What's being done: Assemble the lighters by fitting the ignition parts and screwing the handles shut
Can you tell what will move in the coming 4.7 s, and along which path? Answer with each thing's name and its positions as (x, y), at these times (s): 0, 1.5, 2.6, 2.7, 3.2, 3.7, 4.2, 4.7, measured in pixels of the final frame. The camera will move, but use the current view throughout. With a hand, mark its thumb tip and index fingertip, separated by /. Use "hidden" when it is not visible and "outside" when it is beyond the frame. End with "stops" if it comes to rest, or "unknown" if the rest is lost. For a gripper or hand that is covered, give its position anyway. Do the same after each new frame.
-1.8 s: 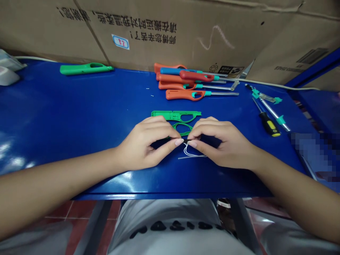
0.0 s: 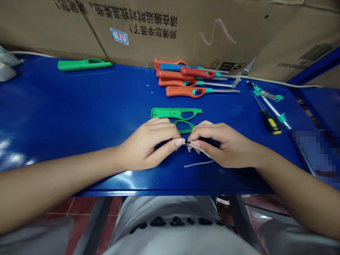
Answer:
green lighter handle half-shell: (181, 125) (181, 125) (174, 129) stops
metal nozzle tube with white wires and black igniter: (193, 147) (200, 151) (198, 127) (197, 127) (198, 129) (201, 131) stops
left hand: (183, 143)/(178, 150) (180, 135)/(180, 135) (172, 122)/(170, 124) (172, 122)/(170, 124) (173, 122)/(170, 125) (175, 133)/(178, 122) (176, 138)/(179, 124) (176, 138)/(180, 125)
right hand: (190, 147)/(190, 151) (194, 140)/(192, 141) (205, 128)/(203, 128) (206, 128)/(203, 129) (206, 130)/(204, 134) (209, 133)/(207, 135) (212, 131)/(214, 138) (203, 133)/(207, 134)

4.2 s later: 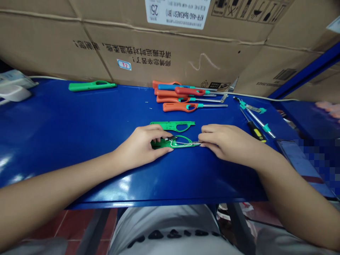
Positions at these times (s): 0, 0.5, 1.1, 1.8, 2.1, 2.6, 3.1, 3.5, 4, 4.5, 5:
green lighter handle half-shell: (170, 142) (170, 142) (169, 143) (171, 146) (173, 148) (171, 150) (171, 150) (171, 150) (172, 156) (172, 151) (173, 148)
metal nozzle tube with white wires and black igniter: (194, 143) (193, 142) (194, 141) (183, 146) (183, 146) (184, 144) (182, 145) (184, 148) (184, 150) (183, 148) (182, 147)
left hand: (172, 149)/(175, 136) (172, 149)/(175, 137) (172, 149)/(174, 138) (176, 142)/(179, 140) (178, 141)/(179, 139) (178, 136)/(176, 134) (179, 143)/(180, 141) (178, 143)/(180, 139) (177, 146)/(181, 145) (171, 148)/(180, 146) (172, 147)/(177, 144)
right hand: (204, 142)/(206, 147) (196, 143)/(200, 144) (195, 144)/(190, 140) (185, 150)/(183, 148) (185, 149)/(182, 149) (186, 149)/(181, 147) (189, 146)/(185, 148) (188, 154)/(185, 151) (188, 154)/(187, 152) (190, 148)/(187, 150) (190, 146)/(184, 146)

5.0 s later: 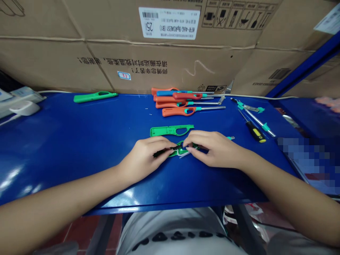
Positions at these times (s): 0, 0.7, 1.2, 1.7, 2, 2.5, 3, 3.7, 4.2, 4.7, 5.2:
green lighter handle half-shell: (173, 152) (175, 152) (171, 151) (171, 151) (171, 151) (171, 151) (171, 152) (179, 152) (183, 150) (180, 148) (179, 148)
metal nozzle tube with white wires and black igniter: (182, 151) (183, 150) (185, 149) (185, 151) (184, 151) (184, 151) (184, 151) (193, 153) (210, 147) stops
left hand: (173, 151)/(177, 148) (175, 150)/(179, 145) (175, 155)/(181, 143) (176, 157)/(183, 145) (176, 157)/(183, 145) (176, 158)/(183, 146) (177, 158)/(183, 146) (171, 161)/(187, 149) (169, 159)/(183, 148) (168, 156)/(180, 147) (170, 156)/(180, 146)
right hand: (190, 150)/(184, 150) (185, 146)/(183, 146) (187, 144)/(183, 146) (190, 144)/(187, 147) (189, 145)/(187, 147) (189, 145)/(186, 147) (190, 147)/(188, 150) (195, 141)/(190, 143) (207, 124)/(203, 121) (233, 105)/(233, 102) (232, 107)/(233, 108)

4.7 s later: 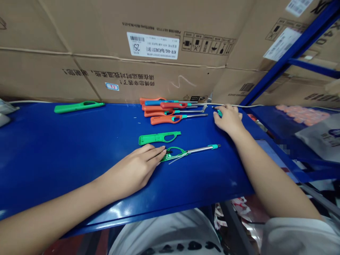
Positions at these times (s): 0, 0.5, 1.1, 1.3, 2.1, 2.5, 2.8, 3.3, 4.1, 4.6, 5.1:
green lighter handle half-shell: (168, 154) (167, 154) (167, 153) (167, 154) (166, 155) (162, 157) (161, 158) (159, 158) (156, 159) (155, 160) (155, 155)
metal nozzle tube with white wires and black igniter: (194, 150) (194, 150) (194, 150) (194, 150) (194, 150) (194, 150) (194, 150) (194, 150) (194, 150) (194, 150) (179, 155)
teal plastic trigger: (219, 113) (218, 113) (213, 113) (205, 115) (179, 143) (171, 153) (170, 154) (169, 154) (167, 155) (163, 157) (159, 153)
left hand: (157, 163)/(169, 153) (159, 162)/(169, 152) (159, 162)/(169, 153) (159, 162)/(169, 153) (159, 160)/(169, 153) (158, 161)/(170, 151) (158, 161)/(170, 151) (158, 161)/(170, 150) (163, 161)/(168, 149) (165, 161)/(166, 157) (160, 156)/(163, 150)
right hand: (214, 113)/(214, 110) (214, 115)/(215, 115) (217, 115)/(214, 113) (209, 118)/(207, 113) (186, 144)/(188, 146) (178, 155)/(181, 158) (177, 156)/(181, 160) (178, 156)/(180, 160) (172, 160)/(174, 158) (170, 162)/(168, 159) (183, 162)/(184, 155)

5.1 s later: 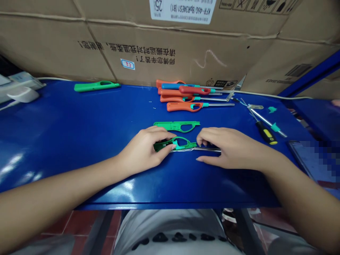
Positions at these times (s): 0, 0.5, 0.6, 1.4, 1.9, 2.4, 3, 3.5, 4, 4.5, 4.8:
metal nozzle tube with white wires and black igniter: (201, 149) (196, 145) (196, 145) (196, 145) (195, 143) (194, 144) (192, 143) (192, 142) (193, 142) (196, 151) (195, 151)
right hand: (200, 156)/(201, 149) (202, 145)/(201, 148) (202, 144)/(201, 148) (201, 145)/(201, 147) (204, 145)/(198, 144) (208, 142)/(191, 135) (206, 143)/(195, 142) (208, 142)/(195, 140) (205, 142)/(198, 142) (194, 149)/(202, 152) (194, 150)/(203, 151)

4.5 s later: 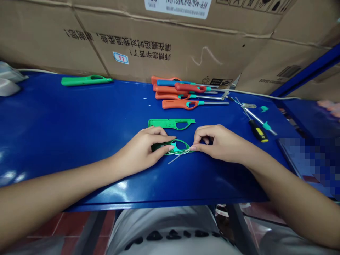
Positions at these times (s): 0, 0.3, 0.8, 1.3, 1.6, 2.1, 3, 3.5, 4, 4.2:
metal nozzle tube with white wires and black igniter: (191, 149) (190, 149) (188, 146) (187, 146) (187, 146) (183, 148) stops
left hand: (174, 146)/(180, 139) (174, 146)/(180, 140) (169, 149)/(171, 151) (169, 148)/(171, 150) (167, 148)/(169, 151) (169, 148)/(169, 146) (170, 152)/(172, 150) (170, 151)/(172, 152) (170, 151)/(169, 150) (169, 151)/(169, 150)
right hand: (189, 147)/(197, 150) (189, 148)/(198, 149) (182, 155)/(178, 155) (187, 141)/(187, 140) (185, 142)/(189, 141) (183, 148)/(184, 148) (187, 147)/(187, 151) (188, 148)/(187, 151) (185, 148)/(185, 149) (184, 148)/(183, 147)

